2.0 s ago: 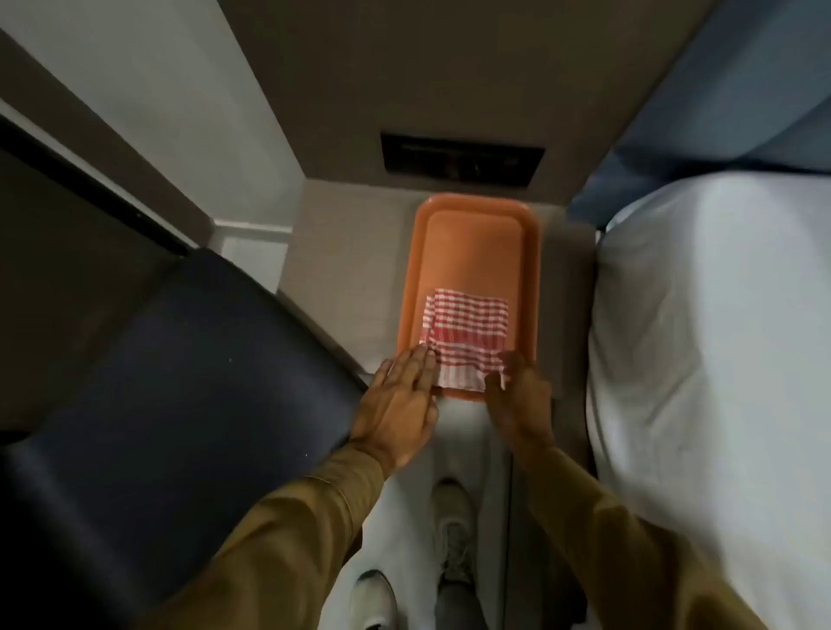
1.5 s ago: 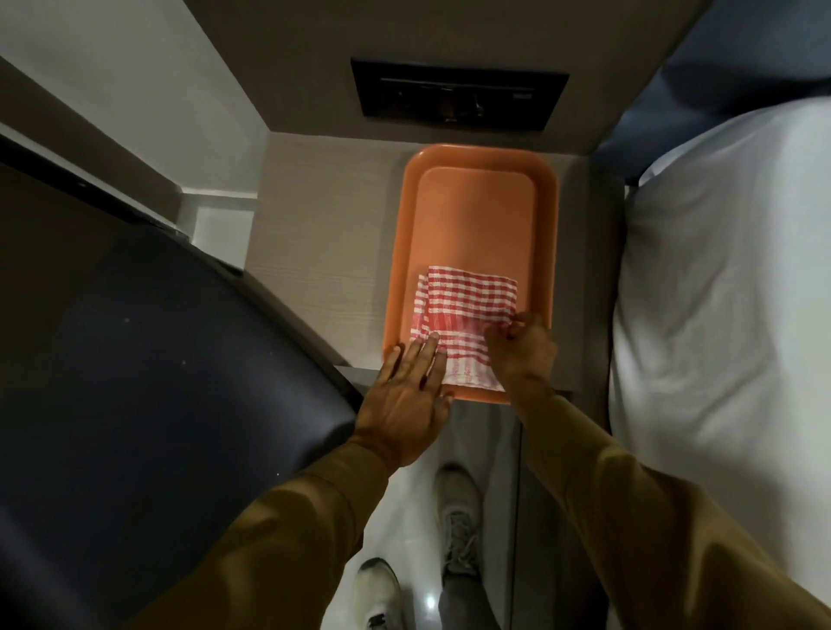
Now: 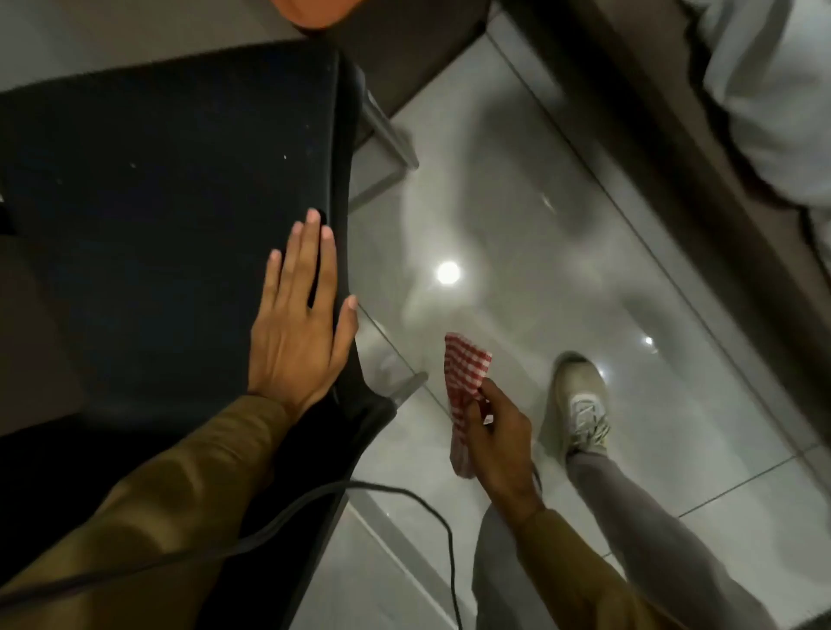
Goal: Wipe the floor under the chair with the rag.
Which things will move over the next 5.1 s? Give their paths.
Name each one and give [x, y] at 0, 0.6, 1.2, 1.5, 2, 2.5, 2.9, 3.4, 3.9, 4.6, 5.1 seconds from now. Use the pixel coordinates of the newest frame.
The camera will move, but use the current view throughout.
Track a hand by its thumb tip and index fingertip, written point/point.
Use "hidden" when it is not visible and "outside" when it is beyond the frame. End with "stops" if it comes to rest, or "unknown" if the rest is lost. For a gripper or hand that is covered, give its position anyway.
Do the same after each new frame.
red and white checkered rag: [464, 396] [479, 411] [403, 388] [403, 393] [396, 399] [418, 382] [394, 398] [419, 381] [402, 391] [396, 392] [420, 381]
left hand: [347, 294]/[319, 229] [367, 294]/[326, 232] [385, 309]/[337, 240] [387, 305]/[337, 241] [385, 304]/[336, 241] stops
right hand: [476, 399]/[463, 379] [487, 419]/[481, 407] [408, 420]/[406, 389] [419, 426]/[405, 405] [404, 424]/[394, 404] [422, 389]/[417, 388] [405, 417]/[398, 398] [424, 387]/[417, 385] [413, 413]/[408, 396] [404, 424]/[390, 421] [430, 399]/[425, 397]

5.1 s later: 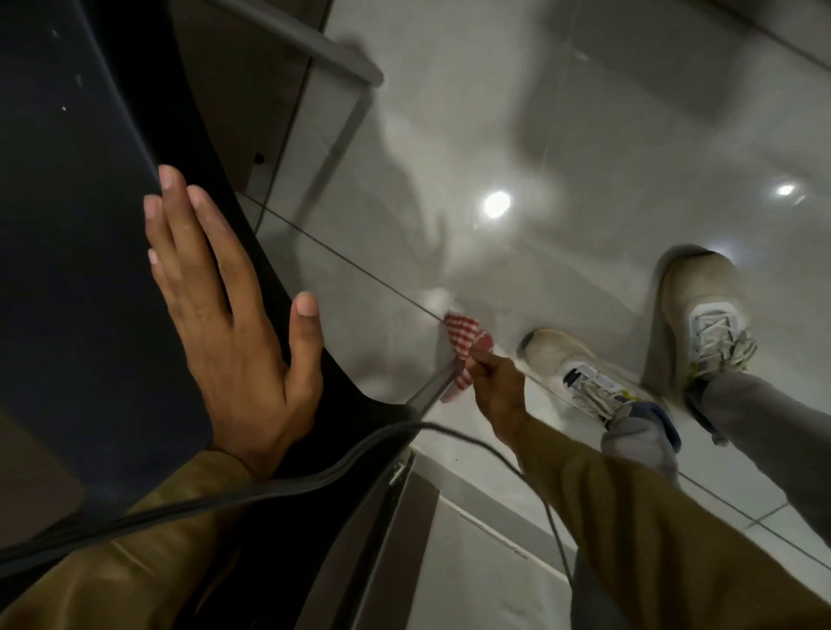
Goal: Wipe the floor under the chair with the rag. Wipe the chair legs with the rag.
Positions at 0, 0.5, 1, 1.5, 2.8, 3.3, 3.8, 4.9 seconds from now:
red and white checkered rag: [466, 349] [444, 366] [439, 384] [477, 173] outside outside outside outside
left hand: [289, 280]/[187, 204] [293, 280]/[190, 204] [298, 280]/[196, 202] outside outside outside outside outside
right hand: [484, 368]/[477, 367] [467, 386]/[445, 380] [459, 418]/[438, 410] [491, 190]/[482, 176] [240, 0]/outside outside outside/[301, 5] outside

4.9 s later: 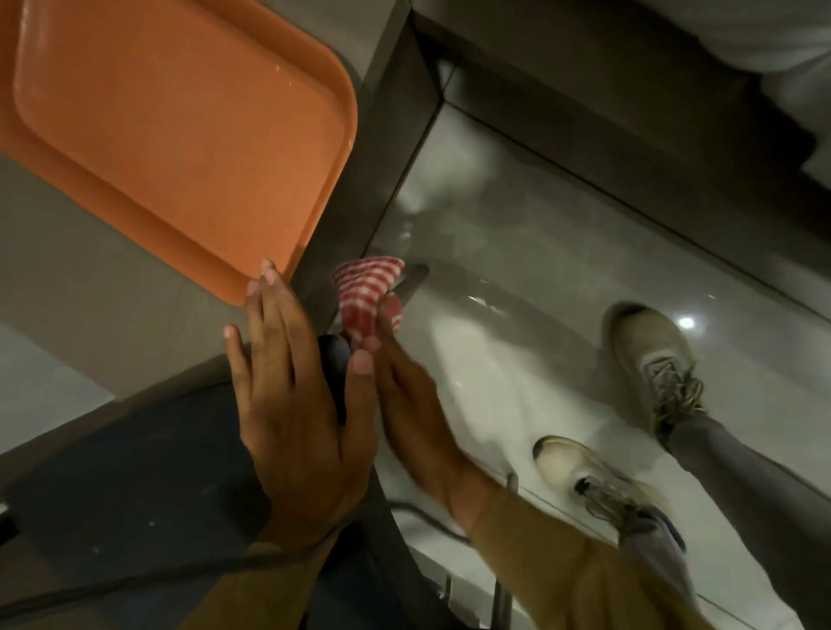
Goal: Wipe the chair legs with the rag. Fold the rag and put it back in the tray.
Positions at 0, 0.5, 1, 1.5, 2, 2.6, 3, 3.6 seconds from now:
red and white checkered rag: [367, 296] [404, 262] [362, 296] [383, 278] [364, 285] [129, 143] [84, 121] [200, 162]
left hand: [359, 342]/[277, 280] [357, 346]/[273, 282] [358, 341]/[276, 279] [350, 343]/[270, 282] [234, 302]/[180, 261] [166, 241]/[45, 211] [134, 213]/[69, 177] [283, 240]/[170, 175]
right hand: [370, 343]/[354, 325] [406, 261]/[412, 264] [355, 360]/[338, 333] [389, 295]/[377, 294] [408, 284]/[375, 270] [103, 26]/[117, 3] [87, 15]/outside [170, 88]/[199, 80]

